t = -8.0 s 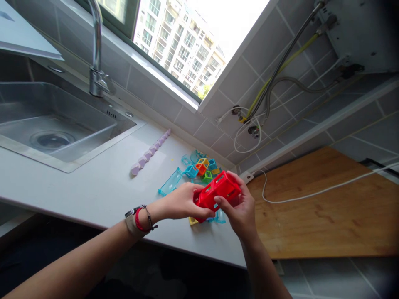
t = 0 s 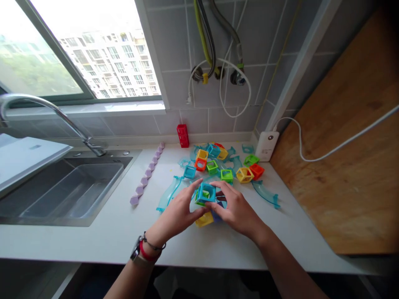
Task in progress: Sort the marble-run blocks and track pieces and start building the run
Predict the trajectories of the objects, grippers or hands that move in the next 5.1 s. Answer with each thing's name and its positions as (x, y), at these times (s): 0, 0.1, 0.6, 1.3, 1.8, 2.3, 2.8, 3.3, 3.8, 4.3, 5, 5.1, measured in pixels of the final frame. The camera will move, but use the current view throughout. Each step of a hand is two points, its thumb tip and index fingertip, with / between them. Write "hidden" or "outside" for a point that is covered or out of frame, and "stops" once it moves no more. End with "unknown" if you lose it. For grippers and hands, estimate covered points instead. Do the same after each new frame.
light blue cube block: (207, 194) (204, 195) (202, 200) (204, 198) (232, 177) (238, 181) (181, 207) (149, 184) (151, 183) (162, 184) (158, 197) (158, 197)
light blue cube block: (190, 172) (190, 172) (190, 172) (190, 172) (190, 172) (190, 172) (190, 172) (189, 172) (189, 168) (177, 159) (167, 181) (168, 182)
green cube block: (200, 198) (199, 198) (197, 202) (193, 203) (198, 199) (189, 198) (172, 206) stops
left hand: (207, 208)/(204, 180) (204, 209)/(202, 183) (196, 209)/(200, 191) (196, 209)/(199, 192) (195, 208)/(198, 191) (196, 199)/(197, 187) (188, 225)/(185, 190) (153, 188)/(157, 183) (153, 184)/(159, 184) (165, 192)/(167, 179) (160, 199)/(171, 186) (160, 199)/(172, 186)
right hand: (209, 204)/(208, 187) (207, 206)/(207, 189) (207, 212)/(204, 190) (211, 208)/(208, 186) (239, 182)/(238, 172) (248, 178)/(237, 176) (189, 229)/(189, 191) (187, 179)/(184, 165) (185, 168)/(188, 162) (173, 160)/(177, 150) (163, 187)/(164, 170) (164, 188)/(165, 170)

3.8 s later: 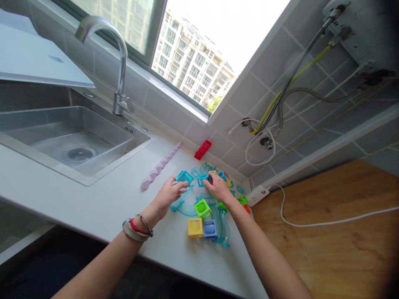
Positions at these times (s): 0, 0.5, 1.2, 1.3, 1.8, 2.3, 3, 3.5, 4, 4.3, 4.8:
light blue cube block: (185, 179) (196, 186) (201, 198) (201, 198) (208, 211) (208, 215) (196, 197) (196, 198) (198, 199) (200, 199) (202, 203)
light blue cube block: (203, 180) (215, 173) (208, 188) (209, 188) (217, 198) (218, 204) (198, 181) (199, 182) (201, 184) (204, 186) (207, 192)
light blue cube block: (222, 177) (222, 177) (222, 177) (222, 177) (222, 177) (222, 177) (220, 177) (222, 177) (227, 176) (225, 172) (213, 178)
left hand: (190, 182)/(185, 183) (199, 194)/(197, 183) (207, 200)/(209, 193) (208, 201)/(209, 193) (213, 213)/(215, 204) (213, 216)/(213, 209) (199, 189)/(198, 187) (199, 189)/(198, 189) (201, 192)/(199, 191) (203, 196)/(200, 191) (207, 202)/(205, 194)
right hand: (204, 179)/(205, 175) (222, 174)/(218, 166) (215, 193)/(212, 178) (216, 194)/(212, 179) (223, 208)/(219, 187) (227, 218)/(221, 192) (223, 179)/(225, 179) (226, 175)/(227, 180) (229, 172)/(233, 180) (233, 172)/(232, 178) (220, 183)/(223, 192)

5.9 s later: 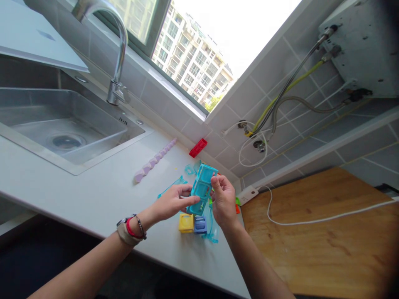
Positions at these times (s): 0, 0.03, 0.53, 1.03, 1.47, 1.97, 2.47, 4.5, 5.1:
light blue cube block: (197, 204) (197, 204) (196, 202) (194, 202) (196, 199) (195, 201) (195, 204) (199, 157) (198, 158)
light blue cube block: (201, 190) (201, 190) (203, 186) (199, 188) (197, 187) (197, 189) (198, 191) (204, 153) (204, 153)
light blue cube block: (207, 174) (207, 174) (211, 170) (206, 172) (199, 173) (198, 174) (199, 176) (210, 148) (209, 148)
left hand: (201, 199)/(203, 196) (201, 198)/(203, 196) (202, 191)/(204, 190) (202, 192)/(203, 188) (212, 214)/(189, 162) (212, 214)/(189, 162) (209, 219)/(191, 163) unknown
right hand: (213, 177)/(214, 185) (213, 177)/(214, 185) (217, 179)/(217, 181) (210, 183)/(217, 179) (197, 190)/(211, 170) (195, 189)/(209, 169) (197, 192)/(210, 171) (207, 153)/(209, 145) (205, 152)/(207, 145)

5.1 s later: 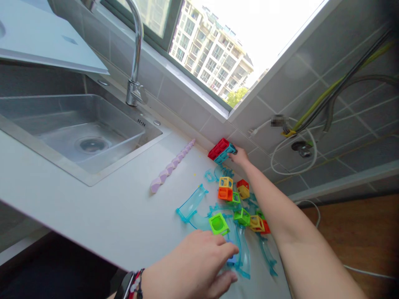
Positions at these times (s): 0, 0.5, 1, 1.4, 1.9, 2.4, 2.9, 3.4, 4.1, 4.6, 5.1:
green cube block: (219, 224) (219, 224) (219, 224) (219, 224) (219, 224) (219, 224) (219, 224) (215, 221) (205, 218) (198, 212) (265, 259)
left hand: (239, 282)/(239, 266) (233, 280)/(235, 259) (232, 261)/(235, 244) (205, 253)/(211, 232) (203, 251)/(204, 237) (205, 253)/(208, 232) (209, 257)/(211, 228) (217, 267)/(212, 229) (204, 241)/(202, 227) (196, 236)/(191, 221) (252, 278)/(261, 271)
right hand: (227, 154)/(229, 146) (239, 164)/(243, 152) (260, 282)/(251, 273) (256, 273)/(244, 270) (257, 273)/(245, 270) (259, 274)/(248, 271) (260, 276)/(248, 271) (262, 279)/(248, 270) (259, 240)/(249, 237) (241, 223)/(244, 213) (241, 225)/(243, 220)

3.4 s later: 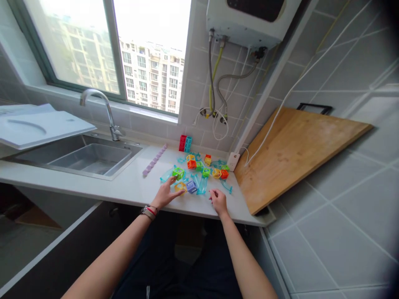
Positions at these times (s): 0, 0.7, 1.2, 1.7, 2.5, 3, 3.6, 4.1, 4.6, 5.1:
green cube block: (178, 174) (172, 174) (167, 173) (205, 179) (206, 185) (205, 185) (209, 163) (211, 163) (211, 166) (204, 167)
green cube block: (206, 173) (206, 173) (206, 173) (208, 173) (212, 172) (220, 172) (215, 170) (216, 170) (227, 171) (220, 174)
left hand: (183, 191)/(178, 179) (173, 182)/(172, 178) (169, 183)/(166, 179) (200, 188)/(203, 183) (201, 189)/(203, 188) (200, 189)/(202, 187) (209, 168)/(209, 165) (212, 168)/(210, 164) (213, 172)/(210, 167) (204, 170)/(202, 170)
right hand: (210, 190)/(209, 193) (211, 178)/(210, 181) (206, 177)/(207, 172) (206, 179)/(206, 175) (206, 173)/(213, 175) (216, 169)/(216, 172) (212, 170)/(214, 174) (213, 172)/(217, 173) (223, 169)/(225, 171) (226, 169)/(222, 171)

